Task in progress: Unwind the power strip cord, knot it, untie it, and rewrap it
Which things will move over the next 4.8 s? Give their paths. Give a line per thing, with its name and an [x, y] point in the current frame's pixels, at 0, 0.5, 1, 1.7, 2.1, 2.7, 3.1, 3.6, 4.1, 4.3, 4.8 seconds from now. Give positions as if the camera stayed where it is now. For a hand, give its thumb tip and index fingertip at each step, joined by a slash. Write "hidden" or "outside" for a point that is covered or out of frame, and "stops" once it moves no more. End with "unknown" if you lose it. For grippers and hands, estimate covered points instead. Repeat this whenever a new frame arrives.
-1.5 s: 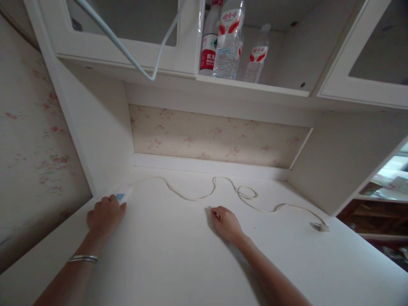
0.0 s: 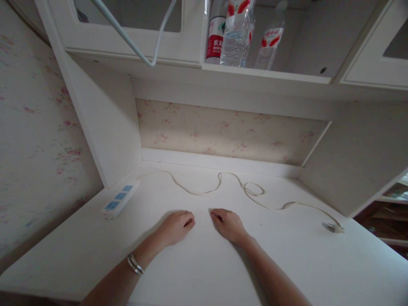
white power strip with blue sockets and cord: [121, 199] [121, 199] [121, 199] [121, 199] [121, 199] [121, 199] [123, 193] [141, 193] [185, 192] [186, 198] [192, 227]
left hand: [194, 221]/[192, 226] [193, 221]/[192, 226] [193, 221]/[192, 226] [193, 221]/[191, 226] [193, 221]/[191, 226] [184, 212]/[185, 217] [134, 196]/[123, 191] [141, 204]/[142, 192] [183, 203]/[185, 188] [179, 206]/[188, 192] [191, 240]/[199, 215]
right hand: [214, 214]/[211, 217] [214, 214]/[211, 217] [214, 215]/[210, 216] [214, 214]/[211, 218] [214, 215]/[211, 217] [214, 214]/[212, 219] [181, 200]/[177, 199] [178, 181]/[180, 165] [188, 209]/[188, 205] [195, 215]/[198, 215] [201, 192]/[208, 196]

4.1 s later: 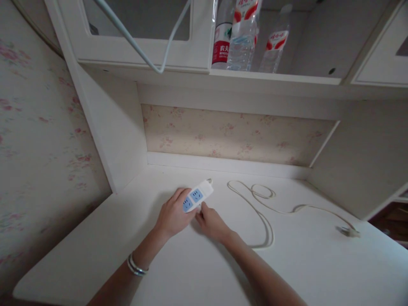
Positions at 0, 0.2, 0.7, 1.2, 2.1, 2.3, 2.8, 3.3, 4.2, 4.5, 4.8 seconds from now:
white power strip with blue sockets and cord: [196, 197] [196, 203] [206, 233] [206, 215] [210, 228] [215, 239] [207, 217] [200, 212] [207, 218] [195, 206] [214, 229]
left hand: [193, 208]/[194, 192] [188, 211]/[197, 196] [203, 246]/[211, 221] [205, 224]/[208, 199] [207, 239]/[219, 217] [211, 249]/[223, 228] [205, 226]/[209, 208] [196, 222]/[202, 208] [205, 228]/[208, 210] [190, 214]/[195, 201] [206, 234]/[212, 223]
right hand: [197, 214]/[197, 210] [205, 220]/[208, 219] [211, 196]/[218, 200] [216, 204]/[215, 207] [212, 190]/[222, 203] [211, 188]/[217, 204] unknown

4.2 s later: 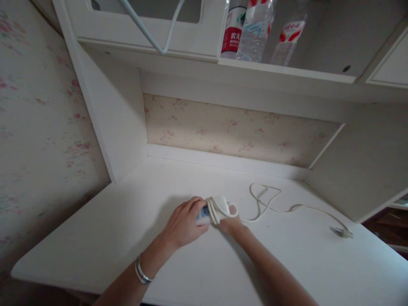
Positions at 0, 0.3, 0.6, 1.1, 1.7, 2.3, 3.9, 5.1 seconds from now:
white power strip with blue sockets and cord: [206, 212] [194, 199] [212, 222] [202, 205] [214, 226] [201, 199] [209, 205] [211, 209]
left hand: [203, 222]/[207, 204] [188, 207]/[194, 194] [203, 227]/[209, 216] [197, 214]/[200, 201] [205, 230]/[210, 220] [199, 210]/[196, 199] [205, 219]/[204, 212] [208, 222]/[207, 217]

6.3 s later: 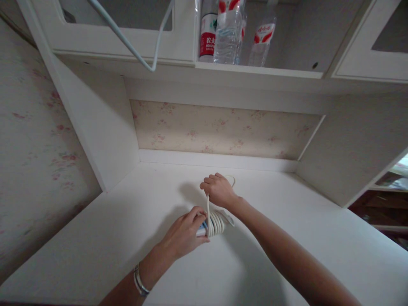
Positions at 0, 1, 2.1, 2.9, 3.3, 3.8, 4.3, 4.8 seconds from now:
white power strip with blue sockets and cord: [210, 225] [213, 230] [198, 196] [197, 203] [216, 229] [203, 199] [206, 200] [203, 201]
left hand: [207, 242]/[209, 220] [207, 247]/[205, 228] [196, 205]/[196, 199] [194, 211]/[196, 210] [208, 239]/[211, 237] [197, 212]/[195, 208] [198, 211]/[199, 195] [200, 210]/[202, 198]
right hand: [206, 191]/[205, 191] [201, 190]/[200, 190] [206, 209]/[205, 209] [208, 202]/[210, 197] [203, 187]/[212, 184] [204, 209]/[200, 207] [205, 218]/[201, 217] [206, 224]/[201, 223]

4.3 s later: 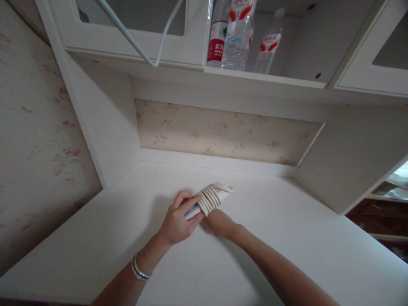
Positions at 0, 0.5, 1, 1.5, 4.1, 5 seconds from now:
white power strip with blue sockets and cord: [207, 201] [204, 202] [209, 211] [206, 206] hidden [268, 193]
left hand: [199, 212]/[201, 196] [201, 211]/[203, 199] [204, 218]/[209, 210] [205, 221]/[207, 210] [205, 229]/[213, 224] [192, 224]/[199, 216]
right hand: [205, 219]/[200, 217] [206, 225]/[201, 224] [213, 217]/[208, 222] [213, 208]/[210, 213] unknown

